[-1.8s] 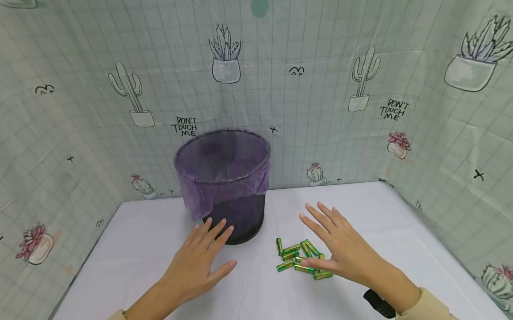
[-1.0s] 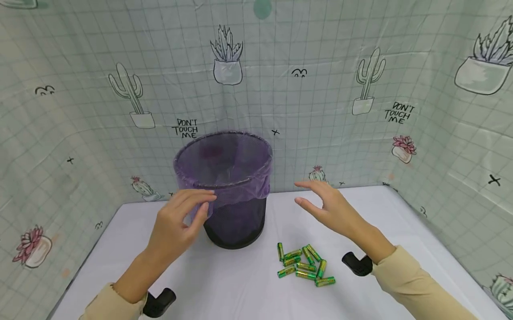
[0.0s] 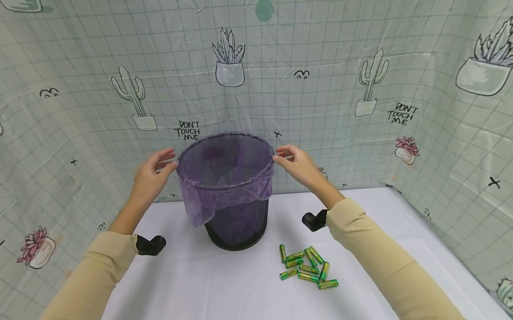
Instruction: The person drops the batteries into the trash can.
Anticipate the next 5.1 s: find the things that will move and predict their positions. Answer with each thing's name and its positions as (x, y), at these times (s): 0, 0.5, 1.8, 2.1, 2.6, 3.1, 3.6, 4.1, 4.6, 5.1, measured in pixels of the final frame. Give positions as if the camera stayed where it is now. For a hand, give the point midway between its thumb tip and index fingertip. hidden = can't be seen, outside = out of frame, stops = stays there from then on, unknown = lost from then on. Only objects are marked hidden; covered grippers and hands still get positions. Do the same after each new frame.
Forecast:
black mesh trash can with purple liner: (228, 190) (228, 190) (231, 195) (232, 196) (233, 198) (235, 200) (236, 202) (236, 207) (237, 213) (238, 221)
left hand: (179, 155) (186, 159) (188, 170) (185, 168) (186, 171) (188, 174) (189, 173) (187, 177) (186, 183) (185, 192)
right hand: (277, 154) (287, 173) (321, 247) (324, 253) (324, 255) (323, 255) (322, 254) (322, 254) (321, 257) (322, 260)

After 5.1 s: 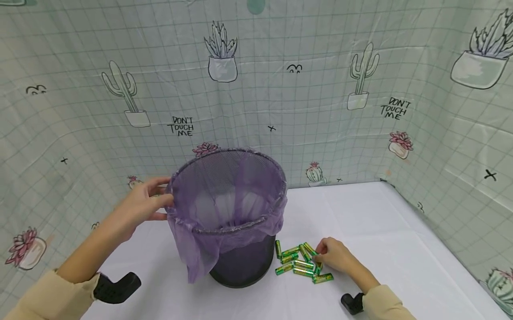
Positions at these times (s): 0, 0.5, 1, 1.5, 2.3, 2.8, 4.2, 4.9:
green and yellow battery: (311, 250) (312, 248) (314, 230) (315, 205) (282, 186) hidden hidden hidden
right hand: (316, 254) (320, 251) (320, 236) (321, 211) (292, 196) (274, 204) (326, 234) (330, 260)

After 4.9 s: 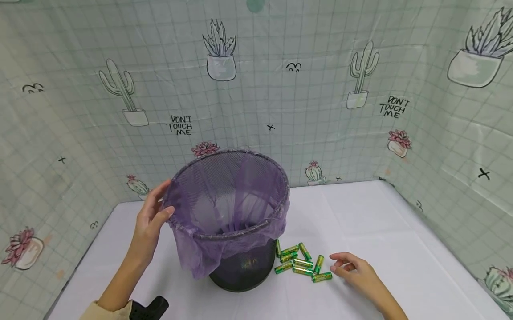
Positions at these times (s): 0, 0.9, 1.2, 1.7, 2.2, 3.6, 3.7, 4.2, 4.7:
green and yellow battery: (322, 277) (322, 277) (322, 277) (321, 279) (322, 273) (295, 196) (290, 196) (269, 201) (266, 206)
right hand: (330, 259) (330, 272) (329, 273) (329, 277) (330, 273) (308, 202) (303, 201) (283, 205) (279, 206)

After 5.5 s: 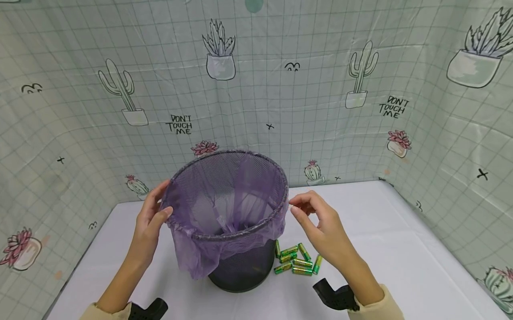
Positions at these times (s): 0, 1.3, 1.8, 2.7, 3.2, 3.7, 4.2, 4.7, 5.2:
green and yellow battery: (317, 264) (317, 264) (317, 264) (318, 267) (317, 267) (314, 256) (312, 232) (311, 209) (289, 204)
right hand: (293, 207) (320, 251) (318, 254) (321, 264) (322, 267) (321, 257) (318, 236) (320, 217) (296, 210)

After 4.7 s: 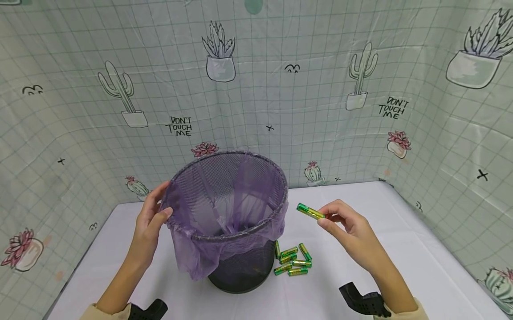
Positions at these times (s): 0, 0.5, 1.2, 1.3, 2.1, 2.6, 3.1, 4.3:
green and yellow battery: (310, 212) (286, 206) (258, 218) (257, 218) hidden hidden hidden hidden
right hand: (320, 219) (296, 212) (267, 220) (266, 220) (293, 221) (315, 229) (315, 240) (309, 253)

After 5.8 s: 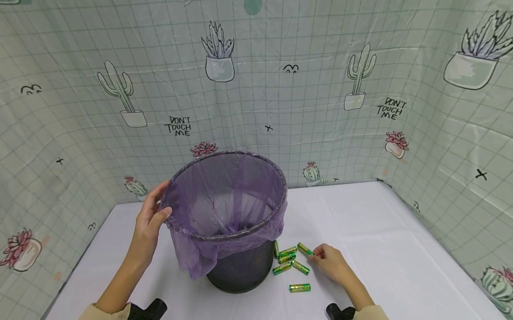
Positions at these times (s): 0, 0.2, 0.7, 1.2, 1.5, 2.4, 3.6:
green and yellow battery: (305, 250) (305, 246) (304, 228) (304, 212) (305, 200) (259, 213) hidden
right hand: (313, 255) (313, 252) (311, 234) (312, 218) (312, 210) (268, 214) (263, 213)

